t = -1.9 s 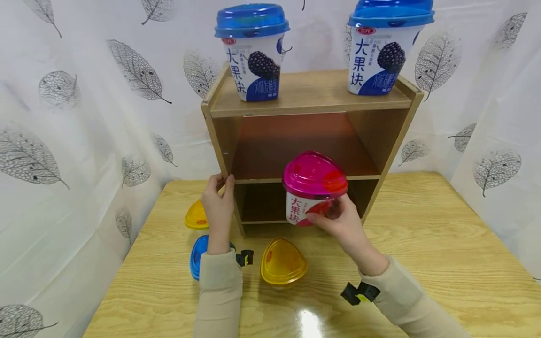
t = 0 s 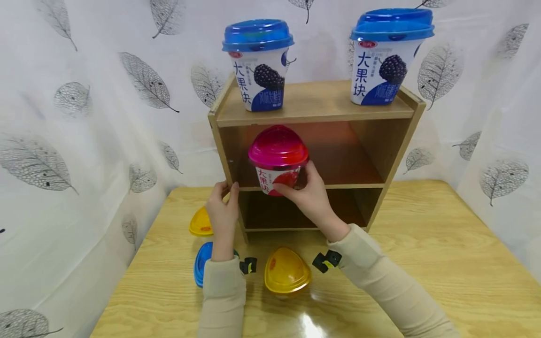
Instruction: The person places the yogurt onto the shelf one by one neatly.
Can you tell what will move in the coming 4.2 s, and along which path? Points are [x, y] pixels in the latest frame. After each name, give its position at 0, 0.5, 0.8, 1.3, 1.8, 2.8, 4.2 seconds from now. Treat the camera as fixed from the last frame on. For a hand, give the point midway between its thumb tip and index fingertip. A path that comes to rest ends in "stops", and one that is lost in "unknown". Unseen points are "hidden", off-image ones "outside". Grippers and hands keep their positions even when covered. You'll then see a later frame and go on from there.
pink-lidded strawberry yogurt cup: [278, 161] [277, 156] [272, 155] [266, 153] stops
left hand: [234, 184] [234, 184] [234, 184] [234, 185] [234, 185] [246, 213] [283, 256]
right hand: [282, 171] [282, 163] [276, 161] [271, 158] [309, 181] [384, 201] [361, 212]

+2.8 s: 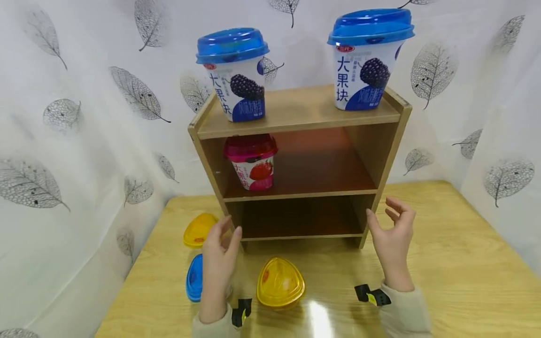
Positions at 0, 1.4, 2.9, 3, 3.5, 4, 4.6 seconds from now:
yellow-lidded mango yogurt cup: [280, 284] [280, 284] [284, 262] stops
left hand: [235, 223] [274, 267] [288, 256] [289, 255] [283, 258] [273, 278] [277, 284]
right hand: [377, 206] [358, 218] stops

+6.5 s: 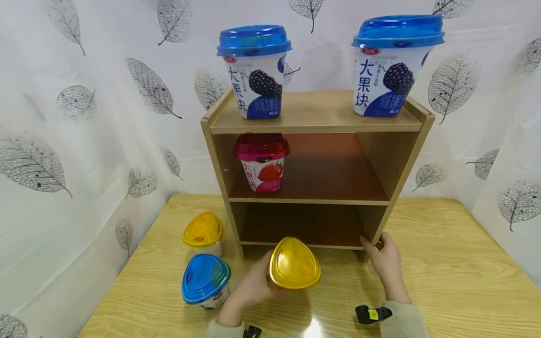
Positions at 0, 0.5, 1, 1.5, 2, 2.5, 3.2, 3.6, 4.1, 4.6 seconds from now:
yellow-lidded mango yogurt cup: [294, 265] [300, 257] [304, 248] [315, 235] [325, 205] [339, 178] [333, 169] [332, 167] [334, 167] [348, 166]
left hand: [287, 274] [293, 265] [298, 257] [308, 244] [314, 220] [329, 193] [324, 180] [321, 176] [322, 177] [336, 175]

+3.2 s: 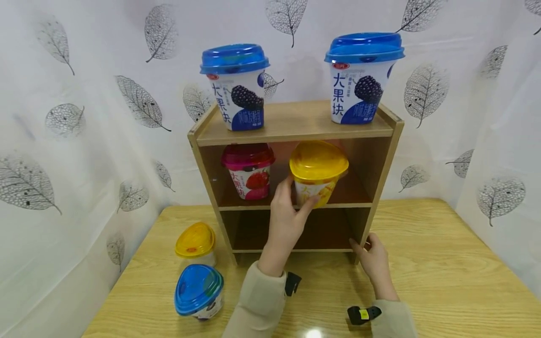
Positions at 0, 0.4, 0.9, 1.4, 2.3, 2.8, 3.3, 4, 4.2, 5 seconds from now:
yellow-lidded mango yogurt cup: [317, 174] [316, 172] [317, 172] [331, 170] [343, 166] stops
blue-lidded blackberry yogurt cup: [200, 292] [200, 292] [200, 292] [200, 292] [200, 292] [200, 292] [200, 292] [204, 285] [204, 283] [206, 278]
left hand: [308, 185] [305, 181] [306, 182] [319, 180] [313, 196] [257, 239] [196, 256] [202, 267] [203, 267] [199, 264]

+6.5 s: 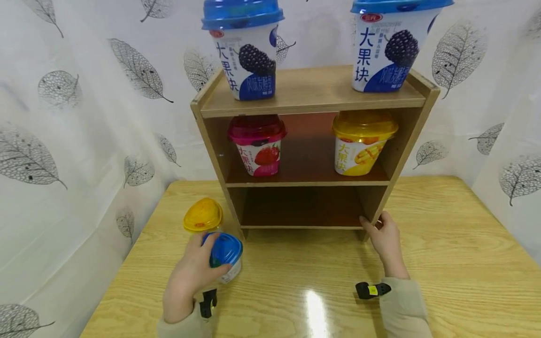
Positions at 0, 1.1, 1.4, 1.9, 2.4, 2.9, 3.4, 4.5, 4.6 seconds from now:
left hand: [224, 246] [230, 243] [226, 241] [226, 242] [220, 243] [217, 244] [217, 243] [219, 255] [220, 257]

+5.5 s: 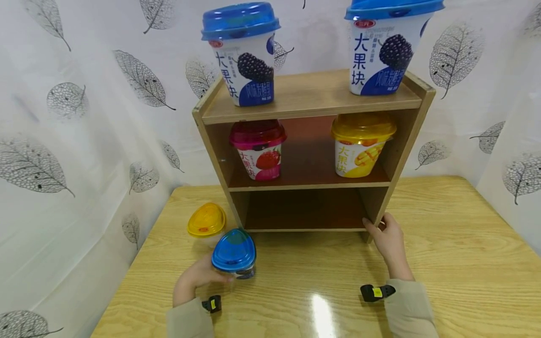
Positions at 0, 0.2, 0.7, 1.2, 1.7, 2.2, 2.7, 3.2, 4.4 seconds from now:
blue-lidded blackberry yogurt cup: [235, 253] [235, 254] [238, 253] [245, 252] [248, 251] [252, 248] [261, 238] [266, 231] [263, 211]
left hand: [234, 263] [235, 261] [239, 259] [244, 255] [247, 254] [251, 250] [257, 243] [261, 235] [259, 216]

